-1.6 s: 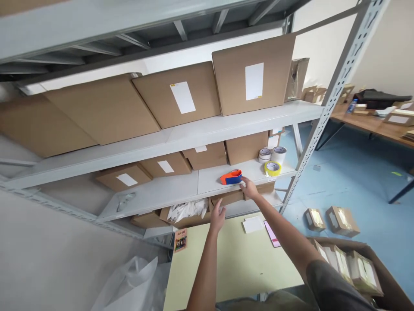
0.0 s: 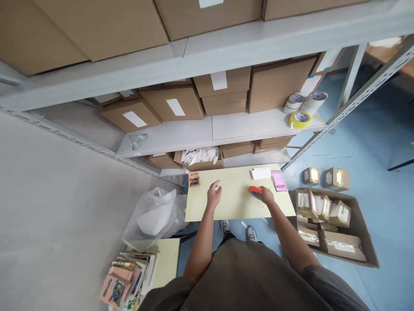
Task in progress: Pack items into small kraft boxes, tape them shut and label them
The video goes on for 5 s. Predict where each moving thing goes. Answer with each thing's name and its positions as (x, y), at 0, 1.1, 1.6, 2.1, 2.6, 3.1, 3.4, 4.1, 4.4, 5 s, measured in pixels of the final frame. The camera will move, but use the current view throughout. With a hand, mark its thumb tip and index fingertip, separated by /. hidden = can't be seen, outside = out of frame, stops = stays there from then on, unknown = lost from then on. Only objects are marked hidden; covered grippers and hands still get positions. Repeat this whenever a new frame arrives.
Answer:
white foam wrap sheet: (157, 216) (157, 216) (163, 209) (154, 226) (193, 208) (214, 196) (213, 199) (223, 207) (223, 207) (214, 201)
left hand: (221, 186)/(221, 180) (156, 241)/(155, 238) (157, 234)/(155, 232) (154, 229)/(154, 230) (192, 209)/(195, 208) (196, 198)/(197, 197) (191, 196)/(191, 195) (201, 201)/(201, 200) (205, 205)/(204, 206) (197, 197)/(198, 195)
right hand: (258, 190)/(258, 186) (180, 216)/(176, 209) (172, 215)/(169, 208) (164, 235)/(163, 240) (207, 204)/(212, 198) (232, 194)/(235, 190) (234, 199)/(236, 193) (246, 205)/(249, 205) (240, 205)/(243, 207) (233, 205)/(231, 204)

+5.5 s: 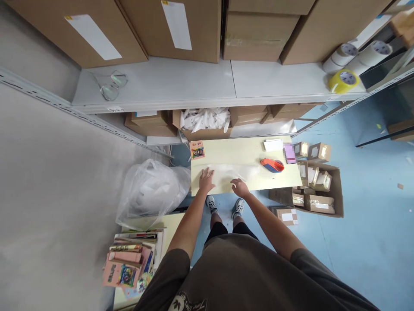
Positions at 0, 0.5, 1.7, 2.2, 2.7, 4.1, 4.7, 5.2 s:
white foam wrap sheet: (226, 177) (227, 174) (230, 174) (230, 174) (230, 174) (239, 174) stops
small pink printed pack: (197, 149) (197, 149) (191, 152) (205, 168) (209, 173) (225, 169) (230, 170) (236, 170)
left hand: (218, 187)/(214, 171) (214, 191)/(214, 171) (188, 157)/(189, 156) (200, 174)/(201, 171) (205, 181)/(203, 179) (224, 185)/(226, 179) (228, 176)/(226, 173) (235, 176)/(234, 174)
right hand: (233, 186)/(229, 181) (237, 171)/(239, 162) (194, 161)/(194, 156) (207, 171)/(211, 173) (212, 186)/(210, 177) (225, 179)/(223, 177) (234, 176)/(232, 175) (243, 176)/(242, 173)

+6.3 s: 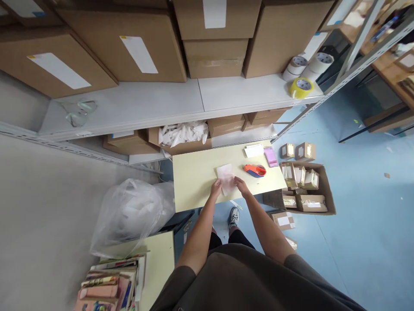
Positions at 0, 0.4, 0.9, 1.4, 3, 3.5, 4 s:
white foam wrap sheet: (226, 178) (197, 172) (179, 166) (182, 167) stops
small pink printed pack: (226, 177) (196, 171) (177, 166) hidden hidden hidden hidden
left hand: (222, 182)/(221, 178) (193, 175)/(193, 172) (174, 173)/(173, 167) (158, 187)/(150, 180) outside outside outside
right hand: (232, 181)/(231, 177) (201, 174)/(201, 173) (183, 169)/(183, 164) (180, 173)/(178, 161) outside outside unknown

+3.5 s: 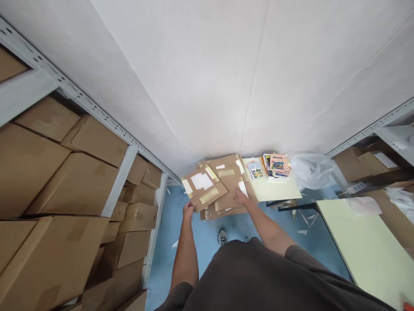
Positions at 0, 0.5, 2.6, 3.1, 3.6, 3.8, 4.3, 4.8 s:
small kraft box with white labels: (204, 185) (228, 182) (398, 237) (408, 253) (404, 247) stops
left hand: (198, 201)/(196, 200) (212, 200)/(210, 193) (390, 233)/(382, 228) (398, 224)/(396, 211) (390, 222)/(399, 218) (392, 221)/(400, 218) (400, 225)/(396, 225) (395, 232)/(394, 223)

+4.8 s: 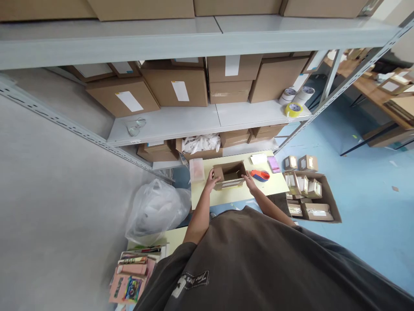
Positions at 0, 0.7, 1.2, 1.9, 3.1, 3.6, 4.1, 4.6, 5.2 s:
orange and blue tape dispenser: (259, 175) (259, 175) (259, 175) (259, 175) (260, 172) (262, 165) (243, 171) (243, 171) (249, 171)
right hand: (242, 175)/(243, 171) (239, 185)/(238, 176) (237, 182)/(237, 176) (236, 180)/(243, 173) (261, 181)/(259, 175) (261, 169)/(260, 167) (242, 174)/(245, 172) (243, 175)/(245, 173) (245, 170)/(250, 172)

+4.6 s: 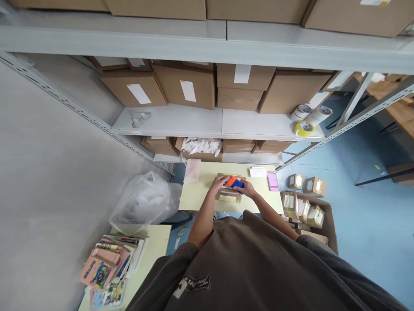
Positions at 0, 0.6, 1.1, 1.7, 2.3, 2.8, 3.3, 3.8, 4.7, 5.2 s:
orange and blue tape dispenser: (235, 183) (240, 184) (244, 183) (243, 183) (255, 185) (277, 190) (250, 184) (256, 183) (261, 194) (261, 194)
left hand: (228, 176)/(229, 178) (217, 176)/(219, 179) (205, 179)/(208, 181) (214, 180)/(210, 178) (221, 189)/(224, 172) (221, 189)/(224, 172) (222, 190)/(225, 173) (224, 192)/(228, 175) stops
right hand: (234, 187)/(237, 185) (238, 183)/(243, 186) (241, 183)/(249, 186) (241, 182)/(248, 186) (251, 185)/(259, 187) (271, 189)/(279, 191) (250, 186)/(253, 187) (252, 183)/(254, 185) (245, 183)/(248, 183) (249, 182)/(248, 183)

